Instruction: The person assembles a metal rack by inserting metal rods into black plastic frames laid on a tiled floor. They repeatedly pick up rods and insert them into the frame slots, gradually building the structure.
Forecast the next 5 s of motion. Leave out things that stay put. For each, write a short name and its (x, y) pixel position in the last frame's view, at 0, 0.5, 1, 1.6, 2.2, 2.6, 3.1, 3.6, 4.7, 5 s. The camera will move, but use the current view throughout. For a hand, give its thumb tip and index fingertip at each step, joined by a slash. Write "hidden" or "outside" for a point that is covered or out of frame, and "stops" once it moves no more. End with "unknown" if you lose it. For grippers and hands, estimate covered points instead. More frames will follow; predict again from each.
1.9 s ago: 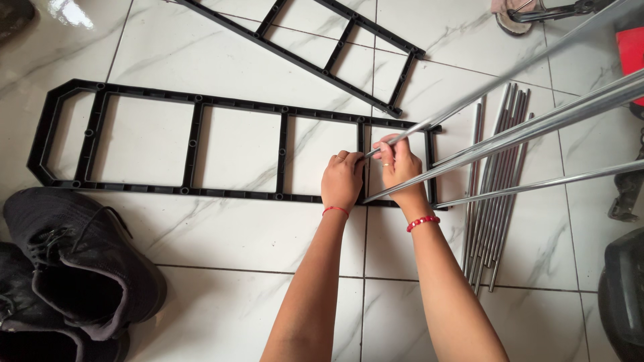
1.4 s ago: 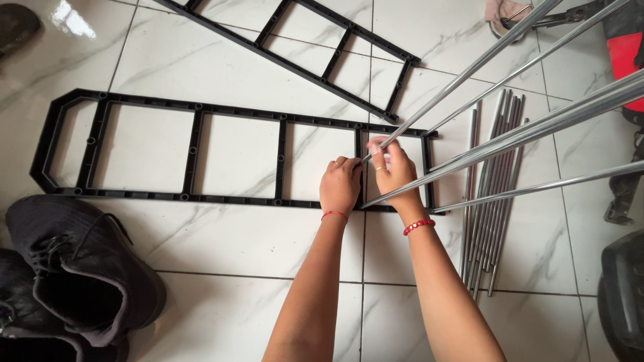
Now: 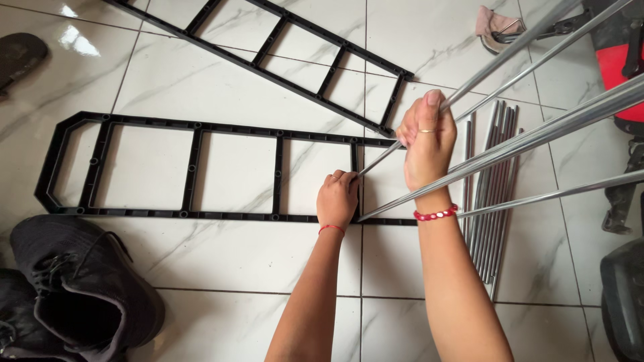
silver metal rod: (465, 88) (474, 85) (447, 82) (452, 85) (451, 83) (455, 86) (454, 111) stops
left hand: (356, 179)/(356, 177) (356, 180)/(355, 177) (354, 179)/(353, 179) (354, 180)/(352, 178) (354, 181)/(351, 178) (354, 180)/(351, 178) (353, 181)/(350, 178) (352, 183)/(351, 177) (428, 250)/(425, 237) (432, 264)/(431, 251)
right hand: (435, 93)/(425, 126) (436, 87)/(434, 132) (407, 92)/(418, 133) (416, 101)/(404, 122) (398, 101)/(405, 139) (402, 103)/(404, 135) (405, 151)/(406, 129) (416, 173)/(412, 155) (447, 230)/(447, 220) (455, 246)/(457, 237)

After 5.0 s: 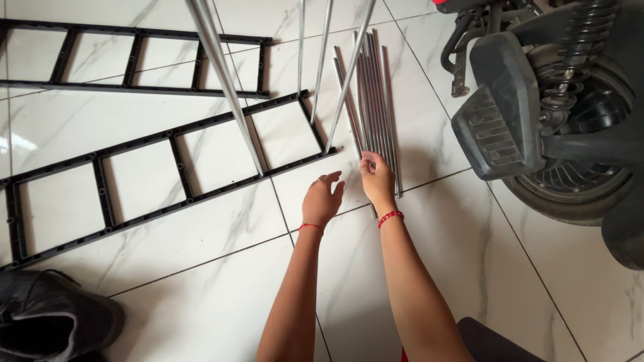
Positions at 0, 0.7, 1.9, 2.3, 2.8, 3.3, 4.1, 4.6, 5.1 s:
silver metal rod: hidden (349, 111) (386, 74) (402, 44) (364, 39) (301, 31) outside (306, 13) (293, 28)
left hand: (342, 182)/(340, 173) (353, 199)/(353, 189) (369, 184)/(368, 178) (370, 180)/(366, 175) (338, 186)/(335, 176) (282, 171)/(281, 167) (237, 160)/(240, 159) (247, 140)/(244, 136) (247, 132)/(240, 126)
right hand: (363, 162)/(363, 154) (357, 176)/(363, 170) (367, 157)/(368, 150) (371, 153)/(369, 144) (333, 148)/(332, 134) (285, 118)/(287, 107) (262, 95)/(267, 91) (255, 85)/(255, 86) (251, 86)/(251, 86)

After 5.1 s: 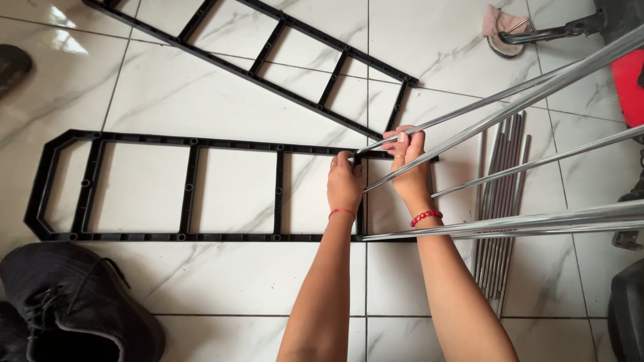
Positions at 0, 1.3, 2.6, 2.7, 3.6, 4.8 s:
silver metal rod: (493, 99) (439, 75) (438, 76) (439, 74) (450, 70) (444, 68)
right hand: (402, 134)/(398, 129) (409, 67)/(401, 109) (405, 88)/(400, 109) (408, 80)/(403, 115) (404, 80)/(407, 122) (381, 100)/(396, 130)

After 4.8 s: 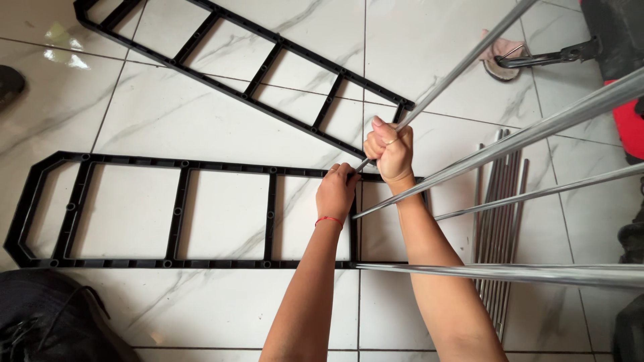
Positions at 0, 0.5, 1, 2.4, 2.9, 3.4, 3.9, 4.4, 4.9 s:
black plastic ladder-shaped frame: (224, 216) (224, 216) (224, 216) (279, 215) (293, 219) (303, 223) (326, 239) (327, 255) (318, 263)
silver metal rod: (443, 85) (443, 82) (444, 100) stops
left hand: (357, 175)/(351, 176) (350, 185)/(352, 167) (325, 209)/(327, 203) (305, 254)/(304, 242) (323, 258)/(323, 248) (332, 259)/(335, 245) (358, 272)/(358, 259) (367, 286)/(364, 274) (365, 289)/(360, 278)
right hand: (379, 118)/(394, 148) (372, 136)/(372, 134) (379, 211)/(376, 199) (423, 230)/(417, 222) (384, 227)/(404, 223) (387, 222)/(415, 216) (401, 209)/(426, 195) (400, 208)/(421, 191) (392, 208)/(405, 193)

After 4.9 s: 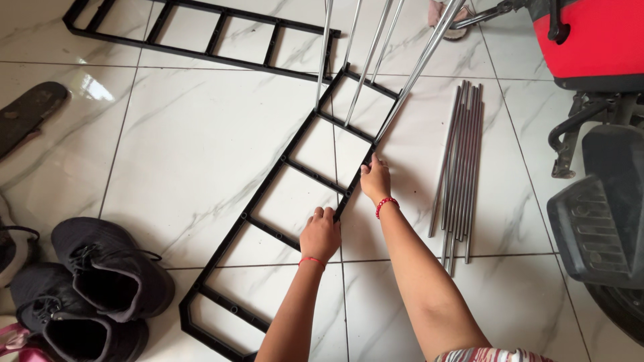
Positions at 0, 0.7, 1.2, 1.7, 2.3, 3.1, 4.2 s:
silver metal rod: hidden hidden hidden hidden (443, 161) (432, 133) (484, 131)
left hand: (338, 224)/(333, 216) (340, 219)/(337, 206) (345, 214)/(349, 196) (357, 212)/(359, 199) (370, 227)/(372, 217) (386, 234)/(389, 235) (340, 224)/(345, 209)
right hand: (364, 167)/(375, 154) (354, 193)/(360, 179) (359, 204)/(360, 191) (405, 206)/(409, 199) (418, 224)/(430, 214) (389, 221)/(389, 218) (385, 166)/(383, 168)

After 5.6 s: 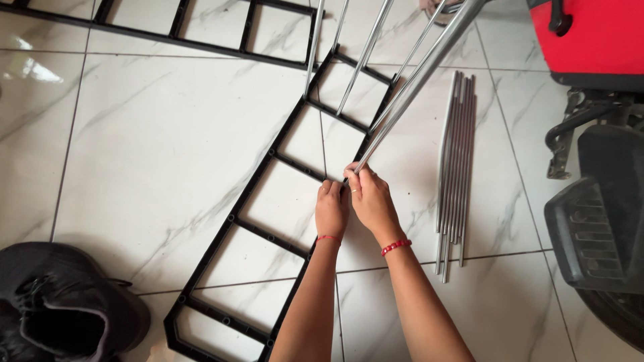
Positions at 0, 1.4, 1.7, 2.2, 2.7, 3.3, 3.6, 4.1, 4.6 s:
silver metal rod: (415, 86) (448, 80) (437, 88) (435, 91) (429, 88) (421, 98) (424, 100) (419, 120) (419, 120)
left hand: (346, 189)/(343, 190) (346, 188)/(343, 190) (344, 189)/(343, 189) (344, 191)/(342, 190) (344, 190)/(341, 191) (345, 187)/(341, 188) (346, 188)/(342, 190) (349, 196)/(342, 191) (388, 213)/(385, 206)
right hand: (349, 173)/(350, 169) (380, 120)/(382, 150) (376, 132)/(377, 134) (385, 125)/(369, 161) (367, 127)/(379, 160) (357, 144)/(355, 145) (357, 158)/(349, 156) (367, 177)/(375, 161) (403, 205)/(406, 196)

